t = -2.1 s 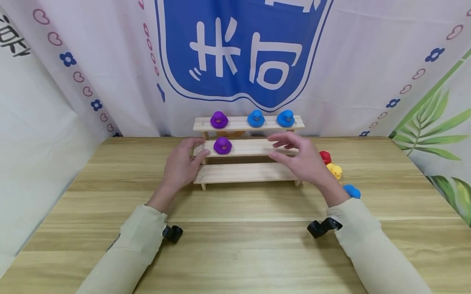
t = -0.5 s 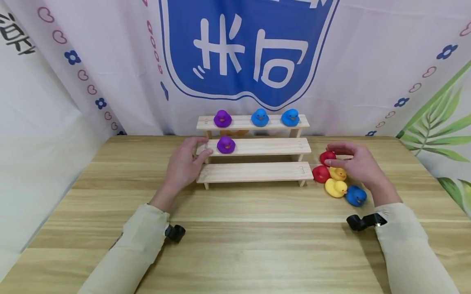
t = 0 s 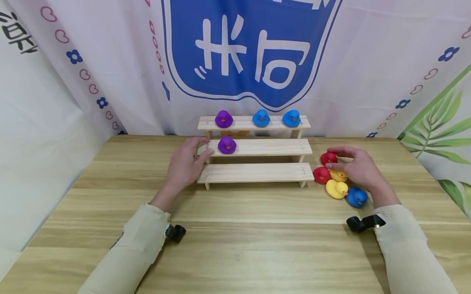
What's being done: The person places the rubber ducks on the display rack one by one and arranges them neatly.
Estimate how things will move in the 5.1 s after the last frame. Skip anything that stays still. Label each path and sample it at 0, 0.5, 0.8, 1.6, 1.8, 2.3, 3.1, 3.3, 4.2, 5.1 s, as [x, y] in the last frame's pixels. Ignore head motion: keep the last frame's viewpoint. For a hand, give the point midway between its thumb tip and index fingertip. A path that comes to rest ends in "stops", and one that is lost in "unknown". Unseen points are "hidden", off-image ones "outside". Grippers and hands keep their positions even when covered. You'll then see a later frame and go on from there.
red rubber duck: [329, 159] [329, 159] [329, 158] [328, 155] [327, 151] [323, 143] [301, 142] [291, 141] [266, 146] [265, 144]
right hand: [321, 157] [321, 157] [320, 157] [320, 153] [319, 148] [315, 141] [293, 140] [283, 139] [259, 143] [257, 143]

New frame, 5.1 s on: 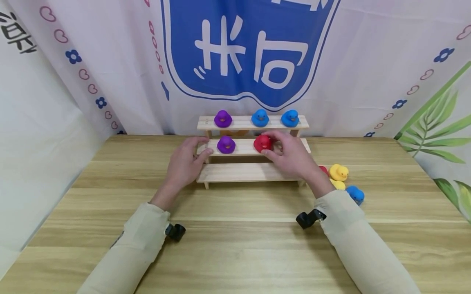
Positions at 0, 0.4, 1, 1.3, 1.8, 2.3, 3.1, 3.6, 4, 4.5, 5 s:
yellow rubber duck: [339, 172] [339, 172] [339, 172] [339, 172] [339, 172] [339, 172] [338, 172] [337, 172] [337, 170] [335, 163] [325, 150]
right hand: [255, 143] [262, 143] [299, 146] [314, 149] [327, 155] [331, 167] [329, 169] [328, 169] [328, 167] [326, 159] [317, 147]

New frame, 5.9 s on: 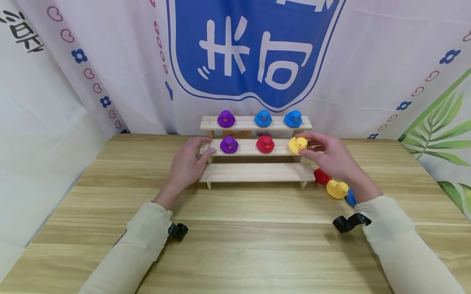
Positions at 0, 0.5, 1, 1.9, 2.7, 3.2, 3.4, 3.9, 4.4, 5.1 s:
red rubber duck: [322, 177] [322, 177] [322, 177] [322, 177] [322, 175] [322, 174] [322, 174] [322, 174] [326, 164] [316, 165]
right hand: [290, 144] [288, 144] [289, 144] [315, 160] [316, 172] [313, 173] [311, 173] [312, 172] [317, 162] [308, 163]

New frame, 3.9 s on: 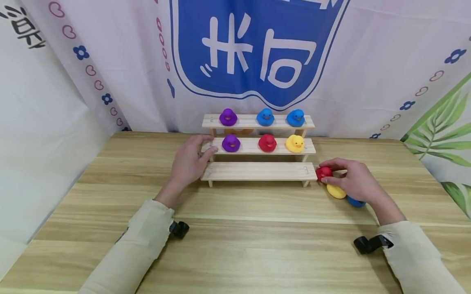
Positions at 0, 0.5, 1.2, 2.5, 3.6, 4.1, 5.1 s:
red rubber duck: [325, 173] [328, 164] [319, 164] [252, 170] [233, 170] stops
right hand: [314, 172] [319, 162] [311, 162] [240, 169] [224, 169] [228, 169] [296, 168]

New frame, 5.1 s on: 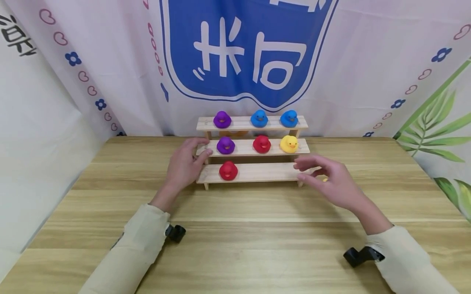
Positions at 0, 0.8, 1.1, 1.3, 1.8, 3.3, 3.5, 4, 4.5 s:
yellow rubber duck: [326, 180] [326, 180] [326, 180] [331, 187] [330, 186] [322, 168] [312, 169] [282, 173] [265, 173]
right hand: [290, 168] [322, 174] [323, 181] [322, 184] [322, 185] [312, 166] [302, 167] [270, 172] [253, 173]

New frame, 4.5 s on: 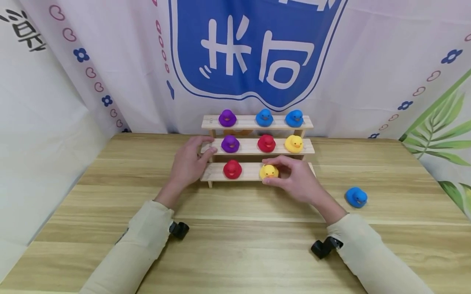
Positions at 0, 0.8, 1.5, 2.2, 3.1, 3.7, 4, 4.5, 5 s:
blue rubber duck: [357, 198] [357, 198] [357, 198] [357, 198] [357, 198] [358, 197] [358, 198] [358, 192] [349, 182]
right hand: [257, 172] [259, 171] [287, 168] [326, 171] [348, 190] [344, 194] [344, 196] [343, 189] [336, 179]

